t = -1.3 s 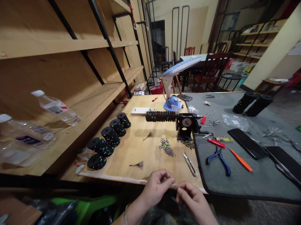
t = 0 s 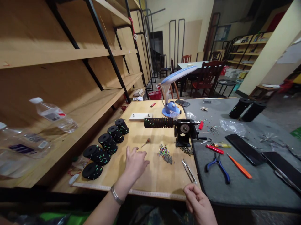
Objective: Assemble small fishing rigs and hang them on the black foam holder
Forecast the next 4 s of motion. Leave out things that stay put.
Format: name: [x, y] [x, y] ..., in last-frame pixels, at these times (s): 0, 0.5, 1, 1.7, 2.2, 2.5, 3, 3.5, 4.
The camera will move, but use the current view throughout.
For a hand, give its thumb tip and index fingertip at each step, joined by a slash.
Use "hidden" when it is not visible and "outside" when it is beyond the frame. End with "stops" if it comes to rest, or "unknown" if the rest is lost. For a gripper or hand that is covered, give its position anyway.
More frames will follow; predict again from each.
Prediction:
left hand: [148, 159]/[147, 158] [174, 162]/[176, 163] [178, 176]/[176, 178] [172, 183]/[169, 184] stops
right hand: [186, 187]/[185, 194] [188, 191]/[187, 198] [185, 191]/[184, 199] [172, 190]/[170, 201] [171, 189]/[171, 200] [170, 188]/[170, 199] [171, 188]/[171, 199] [173, 188]/[173, 198] [174, 187]/[174, 196]

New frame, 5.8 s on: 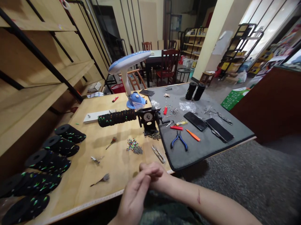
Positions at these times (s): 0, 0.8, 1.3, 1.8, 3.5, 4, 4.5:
bunch of small silver rig parts on wires: [96, 161] [96, 161] [96, 161] [96, 161] [96, 161] [99, 162] [103, 164]
left hand: [149, 178]/[159, 170] [129, 174]/[130, 173] [136, 169]/[136, 175] [127, 166]/[127, 175] [125, 188]/[129, 191] [90, 163]/[99, 157] [99, 162]/[102, 165]

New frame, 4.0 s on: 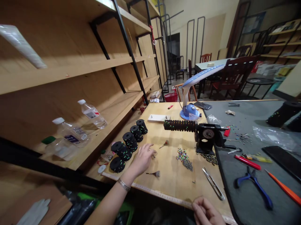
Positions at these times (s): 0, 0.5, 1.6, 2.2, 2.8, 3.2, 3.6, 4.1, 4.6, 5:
bunch of small silver rig parts on wires: [155, 158] [159, 162] [187, 204] [184, 203] [184, 204] [184, 203] [184, 204] [186, 207] [190, 213] [186, 213]
left hand: [150, 155]/[156, 153] [158, 159]/[159, 163] [191, 204]/[189, 212] [191, 206]/[188, 210] [190, 206]/[188, 211] [191, 206]/[188, 210] [190, 206]/[188, 211] [191, 212]/[192, 218] [197, 221]/[193, 218] [193, 217]/[191, 220]

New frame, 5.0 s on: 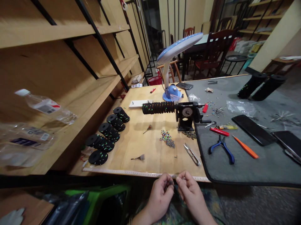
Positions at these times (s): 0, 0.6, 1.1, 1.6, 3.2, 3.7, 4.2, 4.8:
bunch of small silver rig parts on wires: [168, 183] [163, 175] [155, 168] [162, 172] hidden hidden hidden hidden
bunch of orange rig parts on wires: [149, 128] [149, 128] [149, 128] [149, 128] [150, 145] [164, 171] [165, 172] [166, 173]
left hand: [174, 185]/[173, 187] [167, 173]/[168, 171] [161, 166]/[161, 165] [173, 169]/[171, 174] [153, 146]/[152, 145] [170, 172]/[167, 174] unknown
right hand: [177, 176]/[178, 182] [172, 186]/[176, 191] [178, 176]/[179, 183] [176, 176]/[177, 184] unknown

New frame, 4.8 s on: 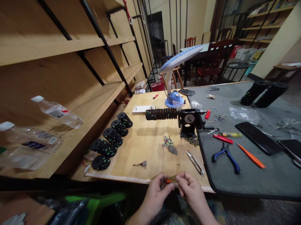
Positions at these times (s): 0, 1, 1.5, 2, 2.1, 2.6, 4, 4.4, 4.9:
bunch of orange rig parts on wires: [168, 181] [165, 176] [167, 178] [164, 175] [165, 176] [166, 176] [167, 181] [167, 183] [167, 171]
left hand: [175, 183]/[171, 184] [173, 176]/[169, 181] [174, 177]/[170, 181] [172, 176]/[169, 179] [172, 176]/[169, 179] [171, 177]/[170, 179] [174, 182]/[174, 185] [178, 183]/[178, 185] [171, 175]/[170, 175]
right hand: [175, 173]/[177, 181] [176, 175]/[176, 183] [175, 176]/[175, 182] [177, 176]/[178, 184] [176, 179]/[177, 188] [173, 179]/[175, 189] [179, 175]/[180, 182] [180, 176]/[181, 183] [178, 182]/[181, 187]

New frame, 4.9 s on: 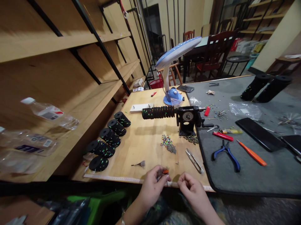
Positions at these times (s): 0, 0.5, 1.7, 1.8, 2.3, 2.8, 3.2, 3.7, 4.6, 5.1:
bunch of small silver rig parts on wires: hidden hidden hidden hidden [164, 181] [164, 181] [163, 188] [168, 192] [173, 199] [171, 199]
bunch of orange rig parts on wires: [165, 171] [149, 147] [160, 144] stops
left hand: [170, 175]/[168, 175] [151, 149]/[152, 149] [177, 176]/[173, 181] [178, 177]/[175, 184] [175, 180]/[176, 186] [173, 178]/[173, 173] [170, 176]/[171, 168] [175, 181]/[169, 183] [179, 186]/[175, 186] [176, 186]/[173, 189]
right hand: [176, 182]/[180, 187] [182, 176]/[185, 183] [178, 185]/[178, 189] [177, 185]/[175, 181] [172, 187]/[172, 181] [174, 181]/[177, 189] [178, 177]/[178, 186] [177, 180]/[177, 186] [176, 182]/[177, 188] [175, 191]/[172, 178]

